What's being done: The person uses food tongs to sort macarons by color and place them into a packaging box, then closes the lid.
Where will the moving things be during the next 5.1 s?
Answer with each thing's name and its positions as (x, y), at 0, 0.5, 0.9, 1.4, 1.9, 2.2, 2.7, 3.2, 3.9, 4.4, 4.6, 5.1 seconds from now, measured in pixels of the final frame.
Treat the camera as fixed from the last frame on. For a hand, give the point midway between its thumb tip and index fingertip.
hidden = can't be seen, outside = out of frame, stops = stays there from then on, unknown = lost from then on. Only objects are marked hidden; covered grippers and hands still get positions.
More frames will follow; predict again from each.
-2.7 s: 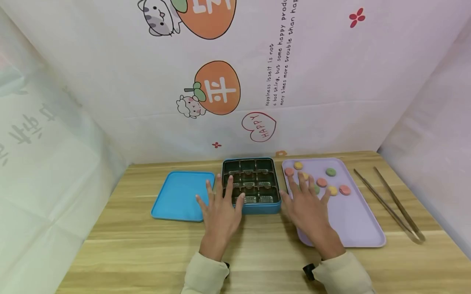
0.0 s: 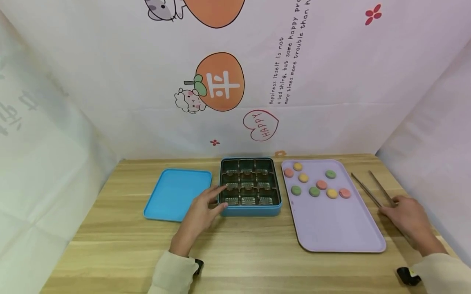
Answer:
metal food tongs: (387, 205) (390, 203) (384, 200) (380, 210) (376, 212) (375, 212) (376, 211) (372, 206) (336, 200) (293, 202) (279, 204) (263, 204)
pink macaron: (344, 193) (344, 193) (344, 193) (344, 193) (344, 193) (344, 192) (345, 189) (338, 183) (302, 178) (260, 186) (246, 191) (233, 195)
right hand: (394, 203) (398, 204) (395, 205) (394, 213) (388, 216) (387, 216) (385, 217) (381, 212) (344, 207) (302, 208) (288, 208) (273, 208)

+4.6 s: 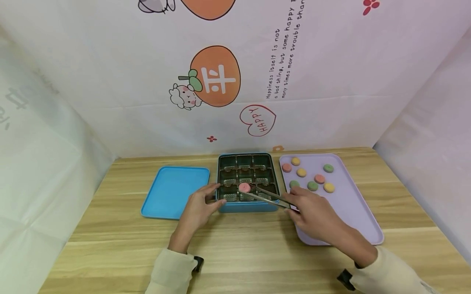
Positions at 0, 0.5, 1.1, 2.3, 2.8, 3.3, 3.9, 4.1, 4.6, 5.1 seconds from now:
metal food tongs: (277, 200) (262, 200) (260, 199) (259, 198) (274, 191) (300, 178) (308, 177) stops
pink macaron: (244, 188) (231, 192) (230, 192) (228, 198) stops
right hand: (287, 203) (272, 204) (268, 203) (270, 201) (285, 194) (311, 187) (322, 185) stops

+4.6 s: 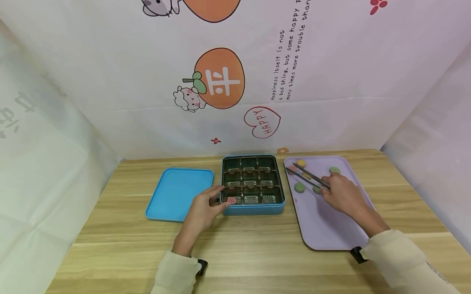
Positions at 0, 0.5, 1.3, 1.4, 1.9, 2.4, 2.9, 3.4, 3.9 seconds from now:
metal food tongs: (315, 181) (315, 181) (316, 180) (316, 180) (312, 174) (286, 181) (263, 187) (257, 187) (257, 187)
pink macaron: (292, 170) (293, 168) (294, 166) (294, 165) (287, 158) (259, 166) (238, 175) (235, 177) (233, 178)
right hand: (330, 191) (328, 189) (327, 188) (328, 189) (324, 186) (298, 184) (274, 189) (270, 190) (269, 190)

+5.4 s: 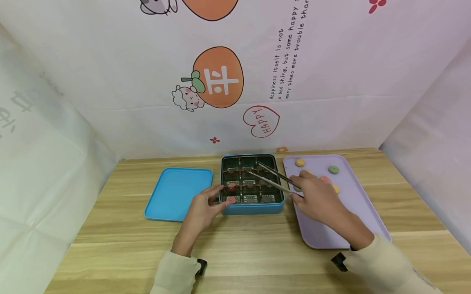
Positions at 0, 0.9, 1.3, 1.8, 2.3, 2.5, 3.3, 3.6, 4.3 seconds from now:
metal food tongs: (283, 182) (347, 190) (347, 193) (347, 193) (348, 192) (348, 192) (347, 190) (345, 187) (316, 181)
pink macaron: (325, 179) (325, 179) (325, 179) (325, 179) (325, 179) (325, 179) (324, 176) (321, 172) (291, 164)
right hand: (294, 188) (359, 197) (361, 198) (361, 198) (362, 197) (362, 198) (359, 198) (356, 197) (325, 189)

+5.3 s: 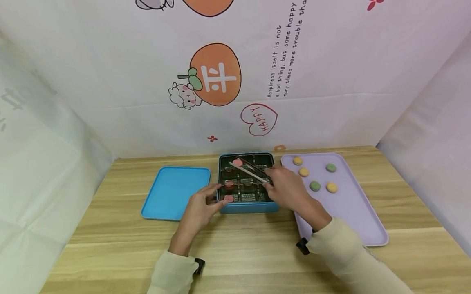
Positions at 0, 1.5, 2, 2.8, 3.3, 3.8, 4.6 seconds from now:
metal food tongs: (258, 175) (248, 172) (248, 172) (269, 175) (303, 182) (325, 195) (320, 200)
pink macaron: (238, 163) (229, 168) stops
right hand: (269, 177) (258, 174) (259, 175) (280, 179) (312, 189) (335, 202) (330, 207)

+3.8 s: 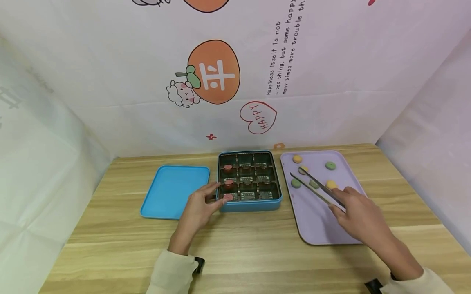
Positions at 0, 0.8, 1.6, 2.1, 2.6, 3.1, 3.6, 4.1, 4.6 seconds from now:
metal food tongs: (325, 194) (320, 199) (320, 198) (320, 198) (322, 196) (319, 194) (300, 201) (280, 206) (279, 205)
green macaron: (296, 183) (296, 183) (296, 180) (297, 179) (297, 176) (291, 172) (272, 181) (252, 189) (251, 188)
right hand: (334, 200) (330, 205) (331, 206) (332, 207) (333, 203) (330, 201) (311, 208) (293, 212) (293, 211)

